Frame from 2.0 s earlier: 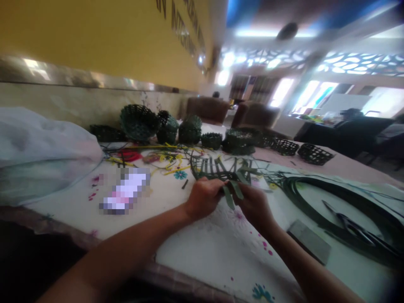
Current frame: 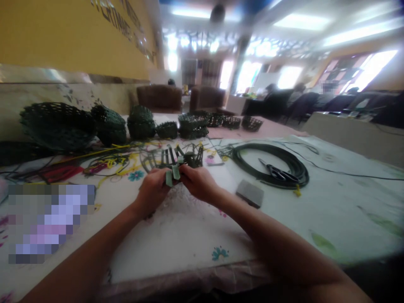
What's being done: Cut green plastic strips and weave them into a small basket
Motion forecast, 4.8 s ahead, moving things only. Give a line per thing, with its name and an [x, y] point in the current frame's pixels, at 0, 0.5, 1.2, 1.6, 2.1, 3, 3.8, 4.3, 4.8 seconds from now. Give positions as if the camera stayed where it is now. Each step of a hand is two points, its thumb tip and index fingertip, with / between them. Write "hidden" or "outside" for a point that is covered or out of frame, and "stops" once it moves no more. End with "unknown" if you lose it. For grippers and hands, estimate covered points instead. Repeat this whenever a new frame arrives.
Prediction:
left hand: [173, 178]/[173, 182] [175, 177]/[173, 178] [175, 177]/[174, 172] [171, 174]/[171, 169] [172, 175]/[170, 179] [171, 176]/[175, 176] [170, 178]/[177, 178] [172, 177]/[173, 177] [170, 174]/[169, 175]
right hand: [181, 176]/[179, 177] [182, 175]/[176, 177] [181, 179]/[176, 180] [174, 179]/[178, 180] [181, 179]/[182, 185] [178, 176]/[184, 186] [174, 175]/[180, 181] [181, 178]/[179, 182] [180, 173]/[178, 177]

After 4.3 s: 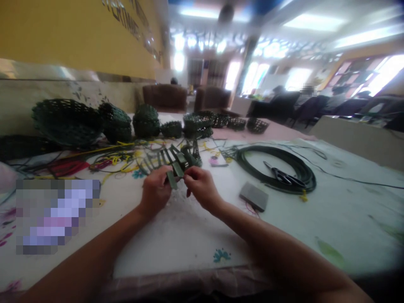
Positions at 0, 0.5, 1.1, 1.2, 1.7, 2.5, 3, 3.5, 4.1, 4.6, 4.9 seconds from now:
left hand: [176, 176]/[177, 176] [174, 173]/[173, 174] [175, 174]/[175, 175] [176, 174]/[175, 175] [180, 175]/[174, 177] [175, 172]/[171, 182] [175, 170]/[170, 173] [178, 172]/[173, 178] [178, 172]/[174, 178] [178, 171]/[176, 173] [177, 171]/[176, 172]
right hand: [185, 178]/[183, 181] [184, 172]/[182, 176] [184, 172]/[184, 178] [185, 172]/[184, 181] [186, 175]/[187, 182] [183, 173]/[182, 183] [189, 164]/[188, 164] [182, 172]/[179, 174] [186, 173]/[181, 178] stops

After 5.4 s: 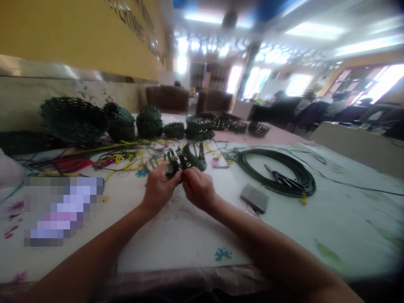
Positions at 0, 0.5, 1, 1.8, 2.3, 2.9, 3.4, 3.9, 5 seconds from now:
left hand: [180, 170]/[176, 175] [182, 172]/[182, 180] [173, 170]/[172, 175] [173, 168]/[171, 177] [168, 167]/[168, 172] [170, 164]/[163, 172] [157, 157]/[155, 159] [152, 156]/[153, 157] [147, 150]/[133, 137]
right hand: [186, 175]/[185, 183] [188, 173]/[189, 181] [179, 168]/[178, 174] [176, 172]/[178, 178] [176, 166]/[178, 170] [191, 160]/[194, 166] [184, 167]/[185, 151] [187, 166]/[191, 159] [189, 168]/[196, 153]

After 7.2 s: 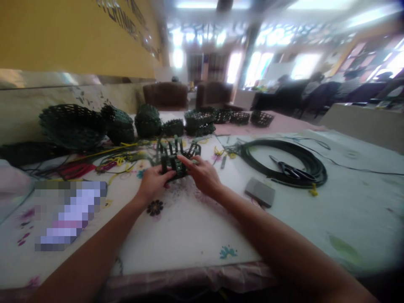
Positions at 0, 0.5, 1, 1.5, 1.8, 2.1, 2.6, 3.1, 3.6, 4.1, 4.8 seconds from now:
left hand: [176, 172]/[174, 172] [167, 166]/[165, 165] [164, 165]/[162, 168] [181, 176]/[180, 176] [177, 173]/[175, 176] [170, 168]/[169, 170] [157, 158]/[155, 158] [160, 161]/[161, 160] [166, 163]/[166, 165] [163, 159]/[163, 164] [178, 173]/[173, 157]
right hand: [192, 168]/[178, 157] [190, 170]/[190, 170] [191, 168]/[193, 171] [203, 153]/[202, 159] [206, 156]/[205, 161] [203, 159]/[204, 168] [195, 170]/[194, 175] [184, 173]/[183, 167] [187, 171]/[179, 162] [180, 176]/[178, 164] [184, 173]/[189, 160]

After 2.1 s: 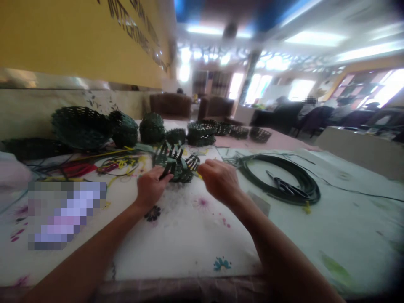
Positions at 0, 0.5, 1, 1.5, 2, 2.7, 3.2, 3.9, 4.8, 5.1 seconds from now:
left hand: [171, 174]/[170, 176] [160, 163]/[158, 163] [163, 166]/[163, 165] [169, 169]/[168, 171] [167, 165]/[165, 170] [179, 179]/[176, 164] [177, 178]/[173, 169] [177, 173]/[174, 168] [168, 167]/[162, 154] [174, 176]/[171, 162]
right hand: [204, 168]/[204, 177] [196, 178]/[194, 182] [185, 180]/[184, 174] [187, 178]/[180, 169] [180, 182]/[180, 171] [185, 180]/[191, 168] [183, 180]/[185, 167] [185, 173]/[184, 163] [197, 168]/[202, 160] [204, 161]/[213, 155]

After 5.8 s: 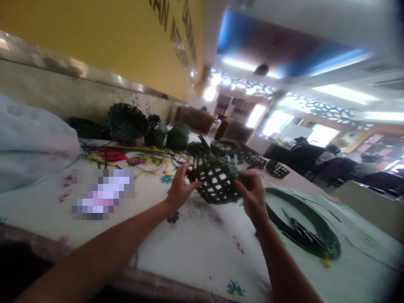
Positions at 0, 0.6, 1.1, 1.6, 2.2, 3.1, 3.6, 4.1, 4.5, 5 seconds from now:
left hand: [201, 182]/[195, 165] [201, 180]/[197, 165] [197, 174]/[194, 159] [194, 172]/[192, 160] [208, 188]/[209, 185] [202, 181]/[200, 182] [204, 185]/[203, 186] [203, 183]/[202, 185] [202, 182]/[200, 184] [203, 183]/[197, 180]

